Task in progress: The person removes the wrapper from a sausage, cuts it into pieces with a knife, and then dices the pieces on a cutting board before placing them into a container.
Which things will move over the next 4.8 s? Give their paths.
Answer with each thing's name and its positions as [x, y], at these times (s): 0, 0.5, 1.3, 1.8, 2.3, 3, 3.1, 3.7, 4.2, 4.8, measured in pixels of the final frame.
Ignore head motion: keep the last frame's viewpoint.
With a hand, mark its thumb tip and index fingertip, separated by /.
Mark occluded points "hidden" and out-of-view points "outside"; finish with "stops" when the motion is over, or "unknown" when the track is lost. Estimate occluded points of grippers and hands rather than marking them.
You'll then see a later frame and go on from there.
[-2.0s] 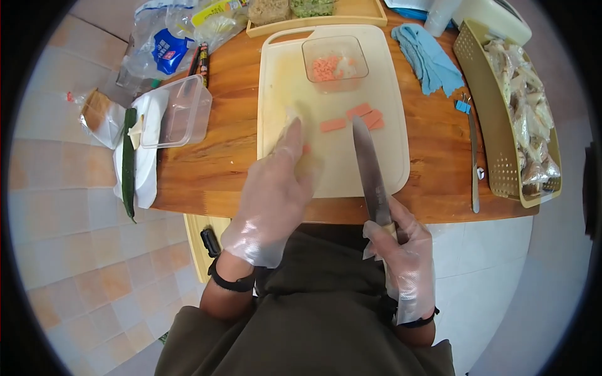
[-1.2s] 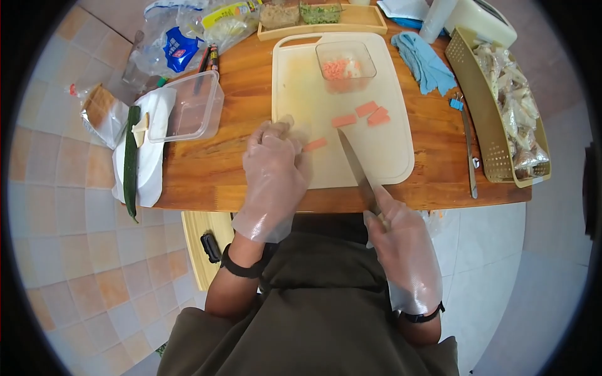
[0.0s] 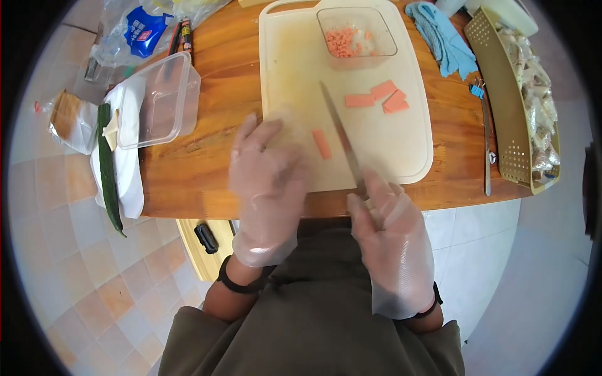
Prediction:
kitchen knife: [350, 155] [360, 168] [335, 157] [332, 173] [318, 163] [330, 167] [333, 161] [336, 154] [339, 159] [336, 164]
left hand: [298, 161]/[297, 154] [249, 192]/[260, 187] [307, 169]/[309, 150] [309, 168]/[310, 153] [306, 168]/[306, 151] [310, 167]/[308, 151] [312, 167]/[309, 155] [304, 166]/[306, 159] [306, 164]/[300, 154] [307, 166]/[301, 156]
right hand: [360, 206]/[366, 165] [367, 221]/[378, 173] [345, 216]/[350, 160] [347, 224]/[333, 170] [339, 218]/[329, 171] [357, 225]/[337, 166] [354, 218]/[344, 164] [344, 210]/[347, 158] [349, 214]/[343, 163] [354, 220]/[340, 166]

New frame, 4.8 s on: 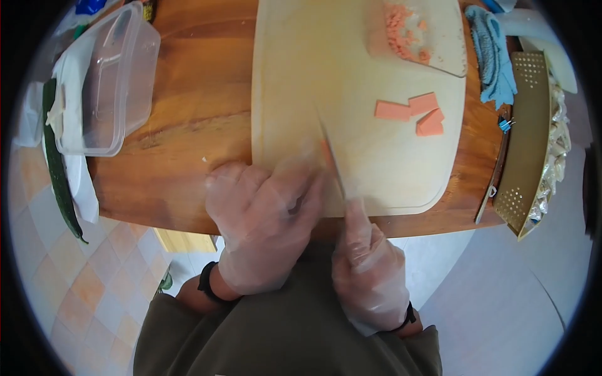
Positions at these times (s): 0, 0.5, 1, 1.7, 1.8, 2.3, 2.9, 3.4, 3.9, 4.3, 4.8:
kitchen knife: [340, 179] [336, 183] [335, 164] [355, 202] [352, 202] [356, 187] [382, 182] [374, 175] [358, 153] [357, 164] [357, 170]
pink sausage slice: [328, 157] [326, 160] [325, 149] [314, 154] [320, 155] [321, 150] [319, 138] [319, 142] [314, 135] [314, 142] [317, 145]
left hand: [306, 181]/[304, 178] [302, 182]/[301, 180] [301, 180]/[299, 185] [352, 178]/[331, 105] [363, 179]/[342, 109] [348, 172]/[335, 118] [334, 158]/[324, 127] [276, 172]/[264, 125] [284, 170]/[283, 138] [288, 170]/[276, 148] [295, 160]/[304, 149]
right hand: [349, 243]/[349, 190] [344, 246]/[344, 187] [351, 231]/[353, 171] [356, 267]/[367, 176] [354, 267]/[366, 178] [358, 252]/[384, 175] [378, 236]/[388, 172] [388, 226]/[392, 173] [398, 218]/[382, 164] [394, 213]/[377, 172] [389, 220]/[380, 170]

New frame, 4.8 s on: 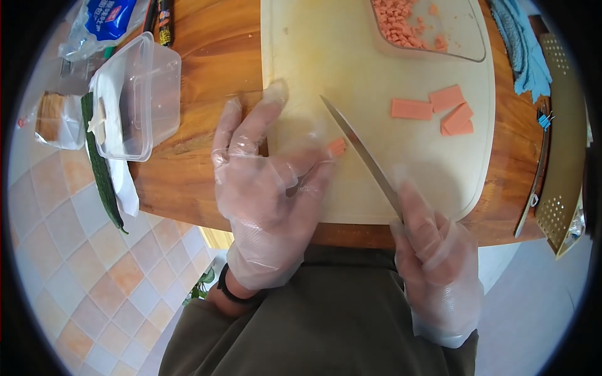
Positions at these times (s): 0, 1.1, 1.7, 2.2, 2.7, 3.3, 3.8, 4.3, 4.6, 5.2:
kitchen knife: [378, 175] [366, 172] [365, 183] [363, 176] [373, 178] [360, 181] [350, 177] [357, 175] [344, 186] [339, 189]
pink sausage slice: [334, 149] [327, 154] [329, 154] [315, 158] [318, 156] [312, 157] [314, 155] [323, 159] stops
left hand: [313, 164]/[317, 153] [287, 182]/[279, 152] [309, 176]/[291, 162] [287, 184]/[288, 158] [323, 173]/[308, 138] [290, 183]/[284, 167] [293, 189]/[279, 168] [293, 173]/[303, 163] [295, 176]/[301, 168] [295, 181]/[301, 171]
right hand: [414, 229]/[399, 175] [398, 245]/[382, 187] [384, 245]/[376, 189] [386, 243]/[379, 187] [386, 250]/[391, 196] [374, 252]/[377, 197] [363, 241]/[362, 186] [376, 245]/[377, 199] [375, 243]/[373, 207] [372, 245]/[367, 202]

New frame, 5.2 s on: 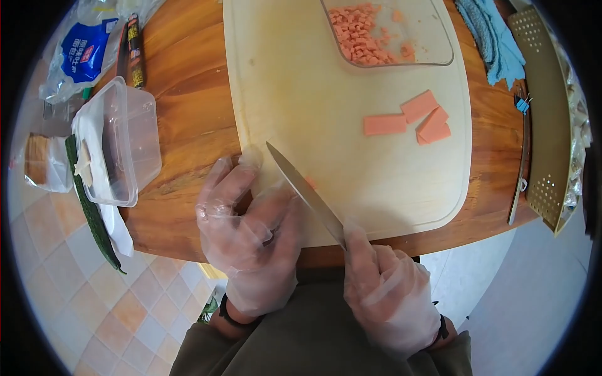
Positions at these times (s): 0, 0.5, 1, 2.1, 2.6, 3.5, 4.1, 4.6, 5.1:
kitchen knife: [324, 211] [325, 205] [331, 215] [325, 202] [324, 205] [324, 202] [324, 203] [310, 201] [316, 205]
pink sausage slice: [305, 186] [304, 187] [304, 187] [291, 193] [294, 191] [299, 185] stops
left hand: [279, 210]/[283, 201] [294, 205]/[290, 193] [286, 206]/[286, 196] [287, 215]/[273, 197] [279, 209]/[278, 199] [278, 203]/[275, 198] [276, 204]/[277, 197] [269, 205]/[274, 195] [283, 206]/[274, 199]
right hand: [364, 260]/[351, 222] [366, 261]/[347, 210] [362, 266]/[346, 215] [358, 257]/[348, 208] [361, 259]/[344, 209] [362, 260]/[342, 207] [358, 262]/[340, 206] [361, 268]/[330, 204] [344, 265]/[331, 204]

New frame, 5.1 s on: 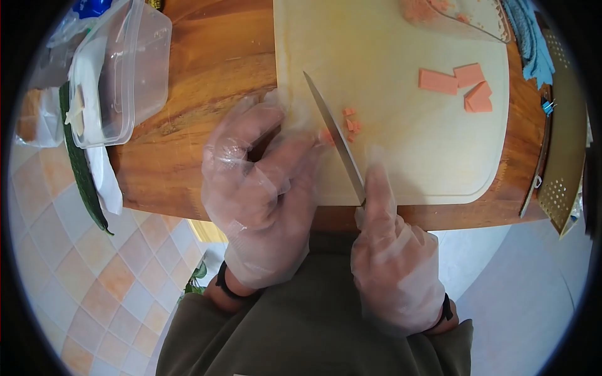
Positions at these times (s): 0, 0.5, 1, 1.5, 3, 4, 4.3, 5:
kitchen knife: [348, 160] [348, 160] [339, 154] [349, 156] [331, 157] [342, 158] [355, 154] [339, 156]
left hand: [312, 156]/[309, 143] [312, 158]/[311, 144] [315, 157]/[313, 141] [306, 152]/[301, 130] [296, 161]/[305, 141] [302, 150]/[314, 128] [304, 147]/[309, 129] [295, 152]/[305, 131]
right hand: [367, 233]/[371, 159] [376, 225]/[374, 165] [373, 230]/[370, 155] [374, 221]/[381, 169] [363, 237]/[360, 161] [365, 230]/[368, 163] [373, 229]/[378, 164] [361, 229]/[366, 162]

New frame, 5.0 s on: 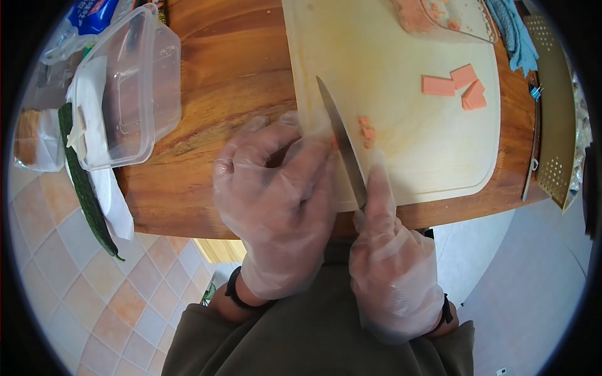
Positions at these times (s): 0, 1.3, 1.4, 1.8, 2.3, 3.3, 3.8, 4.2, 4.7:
kitchen knife: [351, 164] [383, 182] [382, 169] [397, 129] [420, 143] [429, 141] [430, 138] [525, 56] [454, 13]
pink sausage slice: [356, 136] [357, 145] [355, 138] [361, 107] [378, 112] [372, 97] [369, 93] [361, 93] [361, 93]
clear square container of diced sausage: [444, 17] [444, 17] [444, 17] [444, 17] [444, 17] [444, 17] [444, 17] [444, 17] outside
left hand: [310, 164]/[321, 142] [251, 148]/[261, 106] [266, 144]/[288, 109] [294, 60]/[305, 32] [373, 135]/[352, 67] [390, 225]/[389, 104] [380, 168]/[364, 74] [309, 39]/[309, 39] [276, 60]/[266, 25]
right hand: [378, 231]/[378, 166] [452, 216]/[423, 177] [452, 206]/[418, 162] [479, 176]/[444, 124] [483, 176]/[477, 151] [480, 165]/[472, 132] [489, 168]/[478, 136] [534, 120]/[532, 97] [479, 50]/[470, 51]

